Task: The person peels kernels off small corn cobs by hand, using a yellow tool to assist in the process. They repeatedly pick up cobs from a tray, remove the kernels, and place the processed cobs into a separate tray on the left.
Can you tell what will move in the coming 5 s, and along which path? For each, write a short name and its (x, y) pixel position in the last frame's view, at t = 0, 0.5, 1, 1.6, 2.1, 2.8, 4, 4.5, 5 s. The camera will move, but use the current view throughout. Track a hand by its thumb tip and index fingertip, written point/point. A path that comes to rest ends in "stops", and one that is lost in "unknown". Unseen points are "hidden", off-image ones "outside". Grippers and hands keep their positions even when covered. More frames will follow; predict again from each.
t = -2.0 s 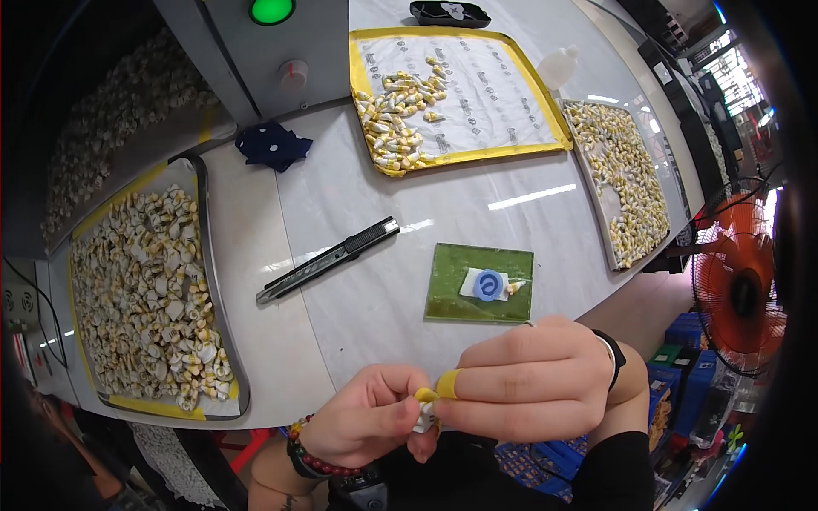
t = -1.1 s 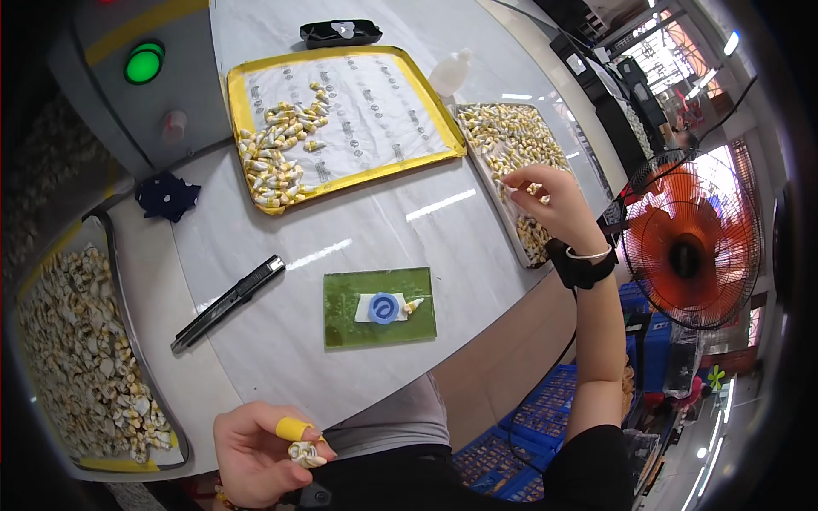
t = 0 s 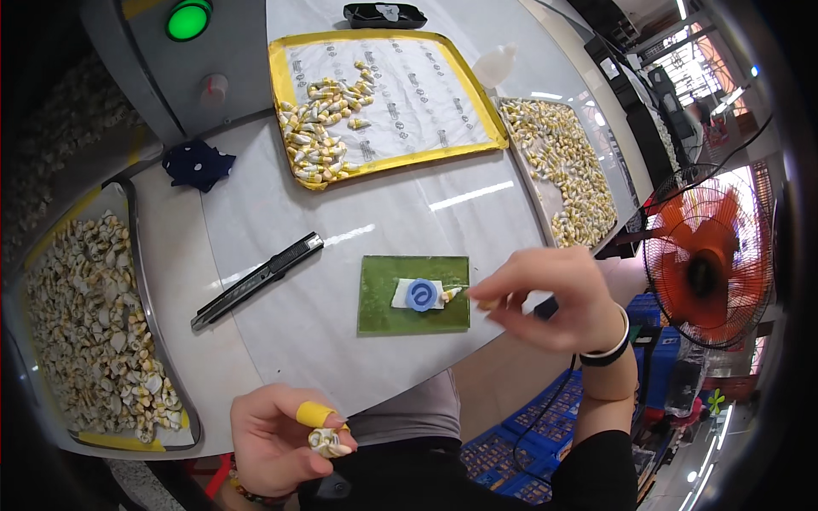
small white and yellow figurine body: (325, 442) (322, 449) (370, 464) (385, 462) (388, 466) (375, 455) hidden hidden hidden
small white and yellow cone-shaped piece: (487, 304) (458, 360) (415, 426) (395, 451) (396, 456) (390, 449) hidden hidden hidden
left hand: (324, 464)/(317, 417) (328, 473)/(313, 421) (383, 468)/(361, 450) (393, 465)/(381, 449) (401, 472)/(382, 460) (390, 451)/(370, 424) (106, 417)/(71, 364) (74, 149)/(74, 119) outside
right hand: (501, 307)/(485, 289) (462, 304)/(447, 294) (435, 406)/(438, 406) (399, 443)/(418, 445) (404, 448)/(419, 446) (404, 451)/(412, 445) (467, 436)/(471, 413) (519, 345)/(532, 336) (375, 123)/(369, 109)

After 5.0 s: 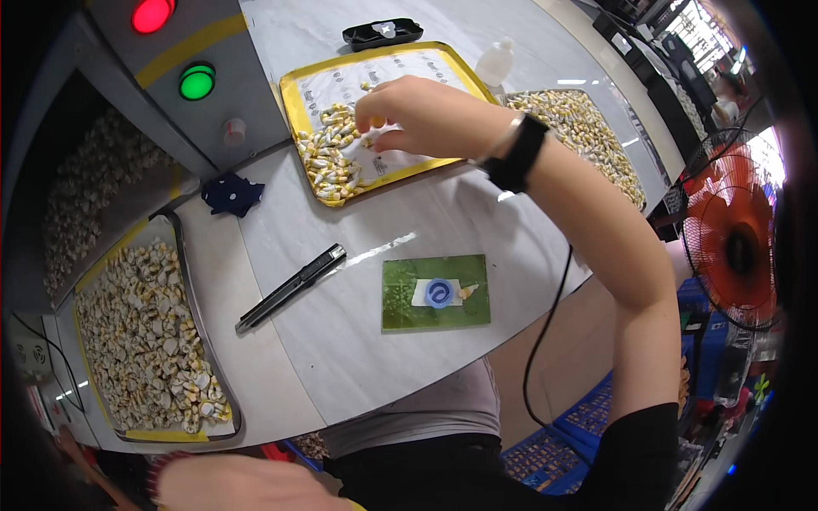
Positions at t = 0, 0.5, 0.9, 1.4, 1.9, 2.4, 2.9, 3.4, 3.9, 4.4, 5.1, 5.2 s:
small white and yellow figurine body: hidden (398, 473) (365, 454) (360, 443) (379, 413) (398, 420) (398, 415) (415, 381) (429, 350) (414, 400) (324, 431) (320, 431)
small white and yellow tapered limb piece: hidden (360, 139) (375, 184) (404, 269) (445, 392) (406, 419) hidden hidden hidden hidden hidden hidden
left hand: outside (400, 498)/(424, 470) (342, 462)/(396, 448) (325, 454)/(389, 432) (345, 416)/(408, 394) (372, 411)/(411, 407) (384, 394)/(404, 414) (405, 389)/(426, 407) (408, 345)/(438, 354) (398, 414)/(429, 378) (311, 447)/(345, 416) (307, 446)/(340, 415)
right hand: (383, 141)/(376, 129) (370, 146)/(354, 136) (419, 217)/(413, 206) (465, 297)/(457, 289) (460, 378)/(450, 373) (437, 411)/(420, 421) (424, 405)/(421, 400) (460, 395)/(437, 405) unknown

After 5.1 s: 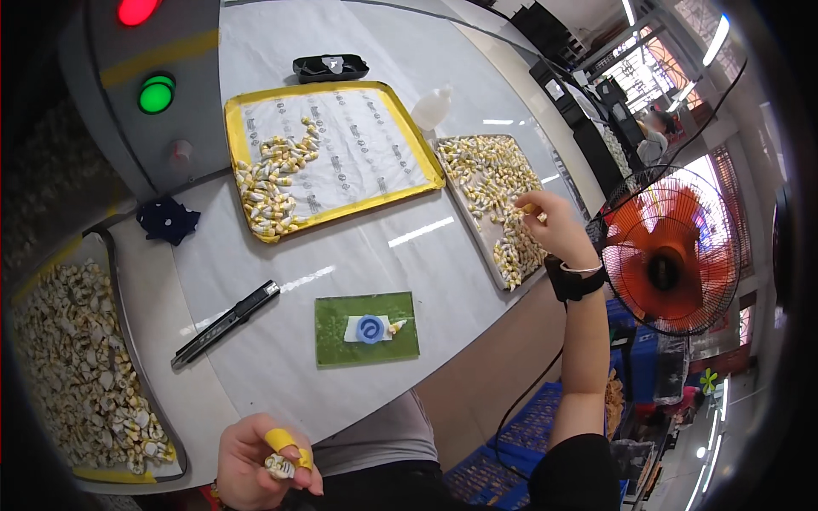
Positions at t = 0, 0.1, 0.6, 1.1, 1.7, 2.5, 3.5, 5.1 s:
small white and yellow figurine body: (279, 466) (274, 467) (284, 460) (276, 461) (284, 463) (296, 472) (342, 473) (343, 476)
small white and yellow tapered limb piece: hidden hidden hidden hidden hidden (312, 483) (366, 479) (357, 479)
small white and yellow cone-shaped piece: hidden hidden hidden (519, 275) (529, 257) hidden (351, 458) (338, 468)
left hand: (271, 484)/(295, 450) (266, 483)/(290, 449) (278, 477)/(297, 444) (271, 479)/(288, 442) (279, 477)/(298, 446) (295, 488)/(296, 449) (363, 486)/(345, 455) (347, 504)/(337, 461)
right hand: (525, 218)/(521, 208) (534, 229)/(534, 214) (513, 215)/(516, 207) (514, 292)/(515, 276) (531, 260)/(525, 252) (399, 334)/(385, 324) (360, 454)/(371, 453) (367, 472)/(353, 460)

